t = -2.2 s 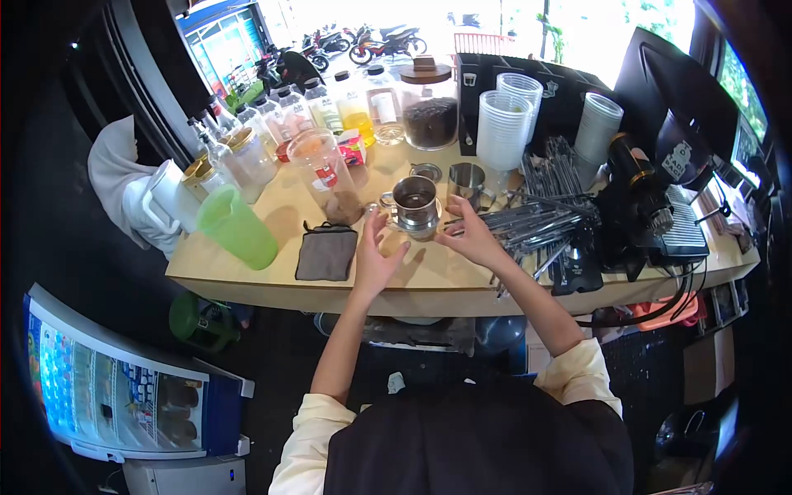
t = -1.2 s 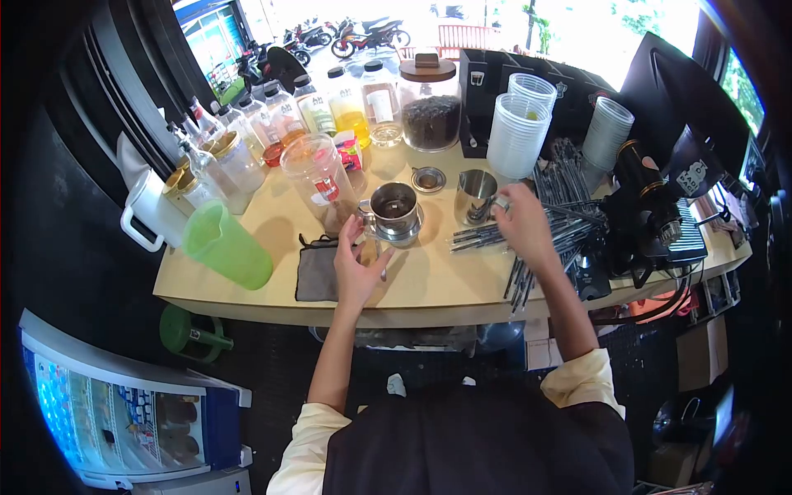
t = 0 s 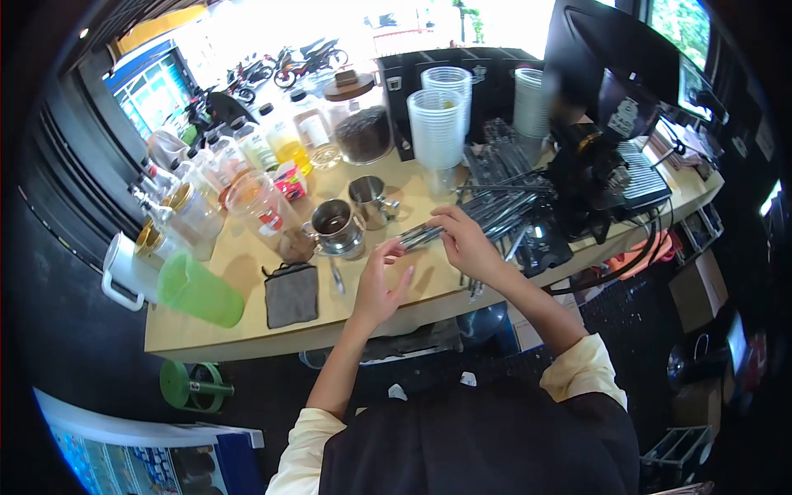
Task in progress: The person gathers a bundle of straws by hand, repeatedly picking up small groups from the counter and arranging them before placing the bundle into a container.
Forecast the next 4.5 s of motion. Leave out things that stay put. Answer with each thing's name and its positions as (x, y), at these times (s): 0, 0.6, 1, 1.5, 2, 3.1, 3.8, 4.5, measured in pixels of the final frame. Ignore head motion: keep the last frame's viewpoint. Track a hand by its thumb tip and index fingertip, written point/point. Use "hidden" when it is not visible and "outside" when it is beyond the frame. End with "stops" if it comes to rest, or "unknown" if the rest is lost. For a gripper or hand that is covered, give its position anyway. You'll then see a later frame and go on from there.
large bundle of wrapped black straws: (489, 213) (489, 213) (487, 216) (482, 217) (482, 214) (480, 178) (470, 186) (461, 164)
left hand: (410, 266)/(399, 238) (531, 263)/(508, 205) (495, 242)/(469, 191) (494, 231)/(477, 195) (492, 224)/(481, 200) (474, 199)/(461, 180) (466, 206)/(453, 192) (461, 190)/(445, 180)
right hand: (442, 229)/(432, 217) (554, 232)/(554, 203) (522, 212)/(505, 176) (512, 190)/(504, 184) (516, 190)/(504, 179) (513, 271)/(514, 256) (492, 253)/(497, 234) (509, 206)/(511, 188)

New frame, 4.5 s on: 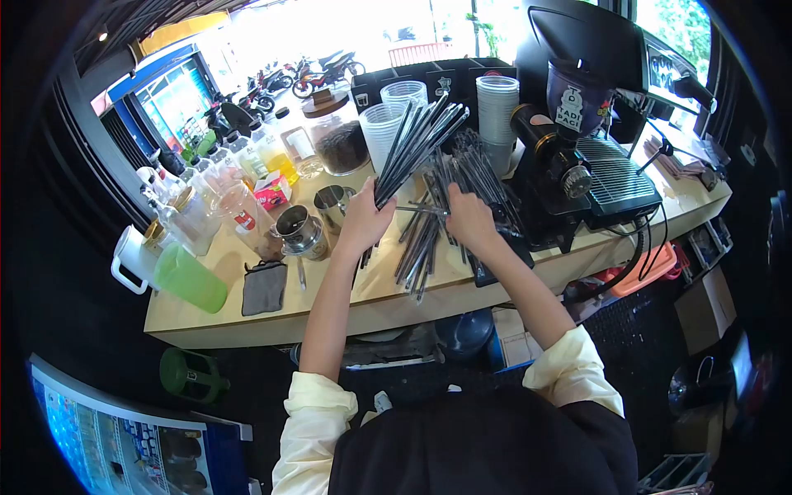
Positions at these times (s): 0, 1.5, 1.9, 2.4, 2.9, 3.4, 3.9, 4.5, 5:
large bundle of wrapped black straws: (396, 171) (364, 193) (372, 195) (405, 218) (409, 243) (387, 247) (388, 189) (392, 185) (406, 183)
left hand: (393, 195)/(383, 186) (378, 206)/(382, 197) (382, 203)/(391, 198) (413, 247)/(418, 239) (413, 268)/(418, 256) (364, 239)/(390, 228) (334, 210)/(364, 205) (336, 212)/(353, 206) (378, 247)/(391, 230)
right hand: (454, 212)/(456, 194) (458, 178)/(462, 165) (458, 176)/(453, 158) (417, 218)/(375, 200) (423, 245)/(408, 230) (415, 248)/(396, 228) (402, 209)/(407, 196) (405, 205)/(402, 194) (417, 208)/(422, 203)

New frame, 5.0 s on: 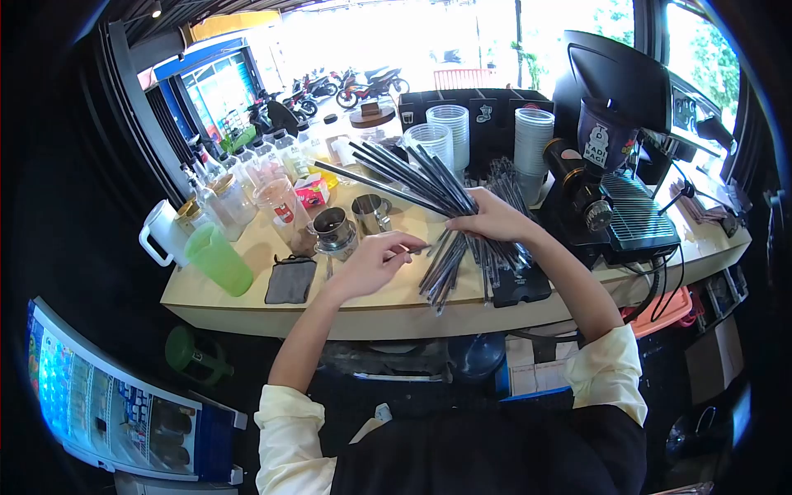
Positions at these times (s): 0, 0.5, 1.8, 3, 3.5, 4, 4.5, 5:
large bundle of wrapped black straws: (443, 198) (458, 204) (457, 200) (454, 191) (356, 227) (338, 215) (363, 218) (360, 225)
left hand: (410, 253)/(423, 240) (436, 268)/(443, 267) (444, 273)/(457, 267) (383, 186)/(387, 192) (393, 232)/(375, 212) (353, 196)/(354, 209) (380, 222)/(376, 220) (382, 233)/(377, 233)
right hand: (450, 222)/(455, 219) (448, 222)/(444, 221) (443, 211)/(433, 217) (431, 207)/(433, 209) (354, 252)/(356, 217) (356, 248)/(367, 215) (361, 276)/(377, 226) (337, 184)/(344, 131)

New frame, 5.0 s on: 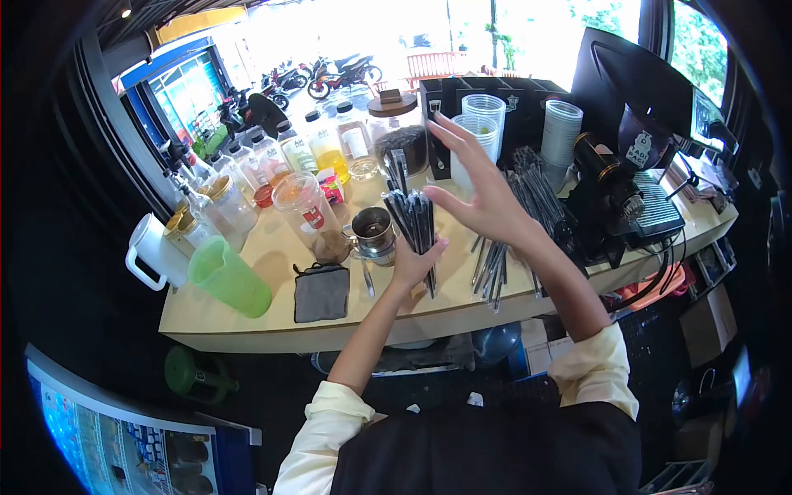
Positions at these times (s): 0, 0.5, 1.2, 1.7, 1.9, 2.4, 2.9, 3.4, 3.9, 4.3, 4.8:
large bundle of wrapped black straws: (416, 228) (424, 235) (457, 228) (453, 222) (451, 223) (458, 227) (451, 224) (459, 229) stops
left hand: (444, 235)/(436, 235) (451, 248)/(439, 237) (471, 256)/(462, 238) (465, 250)/(468, 241) (463, 246)/(469, 240) (471, 260)/(475, 250) (467, 253)/(469, 245) (450, 247)/(458, 237) (454, 254)/(460, 239) (468, 261)/(469, 246) (470, 263)/(464, 246)
right hand: (432, 187)/(438, 124) (411, 239)/(400, 188) (443, 212)/(439, 199) (447, 221)/(435, 206) (457, 204)/(439, 206) (472, 171)/(454, 169) (447, 229)/(439, 216) (466, 218)/(456, 209) (470, 217)/(458, 204) (462, 216)/(450, 204) (438, 215)/(443, 199)

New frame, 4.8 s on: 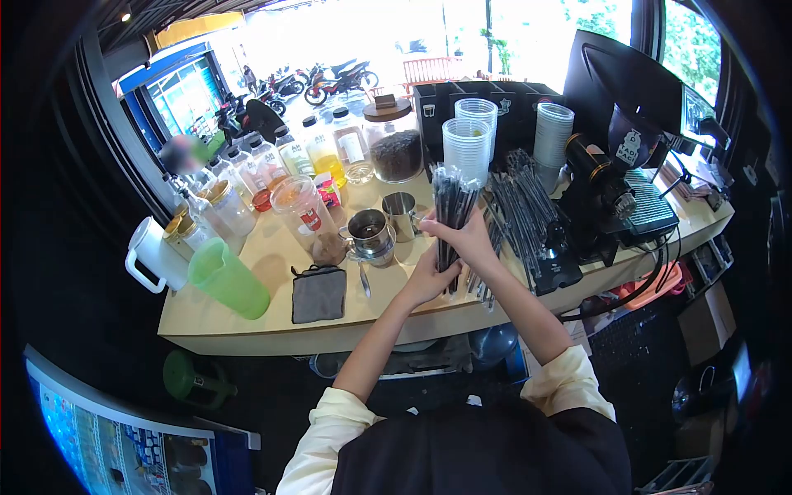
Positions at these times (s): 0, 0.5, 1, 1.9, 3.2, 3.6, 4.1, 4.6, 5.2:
large bundle of wrapped black straws: (452, 223) (421, 228) (413, 238) (516, 86) (532, 61) (530, 76) stops
left hand: (463, 262)/(457, 246) (447, 252)/(432, 224) (440, 249)/(434, 248) (474, 131)/(451, 96) (494, 91)/(482, 72) (492, 92)/(479, 71) (491, 95)/(479, 71) (512, 142)/(505, 129) (496, 266)/(475, 219)
right hand: (431, 215)/(436, 199) (402, 231)/(410, 215) (404, 237)/(387, 194) (506, 47)/(504, 47) (514, 44)/(521, 38) (512, 68)/(518, 65) (516, 79)/(538, 47) (513, 82)/(512, 57) (512, 272)/(509, 264)

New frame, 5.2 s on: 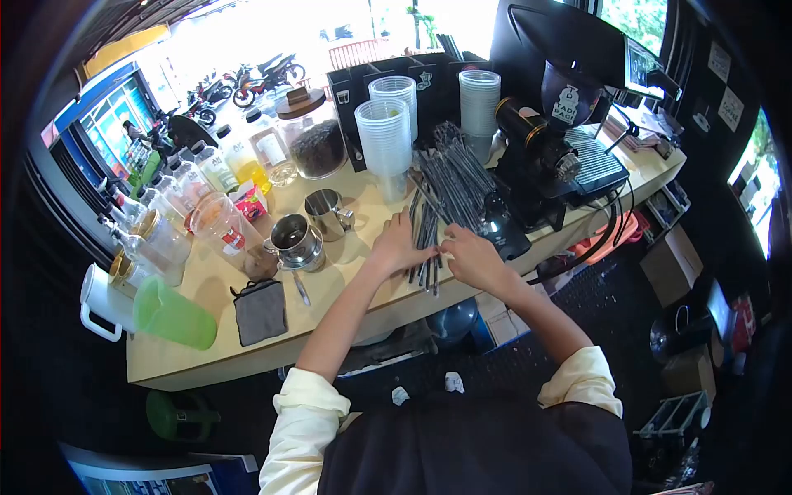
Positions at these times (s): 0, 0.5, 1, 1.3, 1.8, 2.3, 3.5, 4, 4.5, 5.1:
small bundle of wrapped black straws: (424, 241) (416, 233) (405, 224) (381, 227) (400, 223) (396, 223) (390, 231) stops
a few wrapped black straws: hidden hidden hidden hidden (435, 200) (435, 200) (435, 200) (433, 192) (437, 192) (451, 207)
left hand: (433, 251)/(403, 204) (426, 228)/(411, 218) (416, 224)/(404, 221) (397, 226)/(385, 229) (415, 218)/(414, 216) (412, 220)/(410, 219) (403, 227)/(402, 225) stops
right hand: (451, 255)/(446, 247) (456, 235)/(457, 228) (457, 227)/(456, 216) (451, 218)/(452, 209) (455, 233)/(453, 218) (475, 250)/(475, 236) (412, 207)/(436, 173) (425, 189)/(431, 166) (426, 184)/(433, 160) (431, 188)/(437, 165)

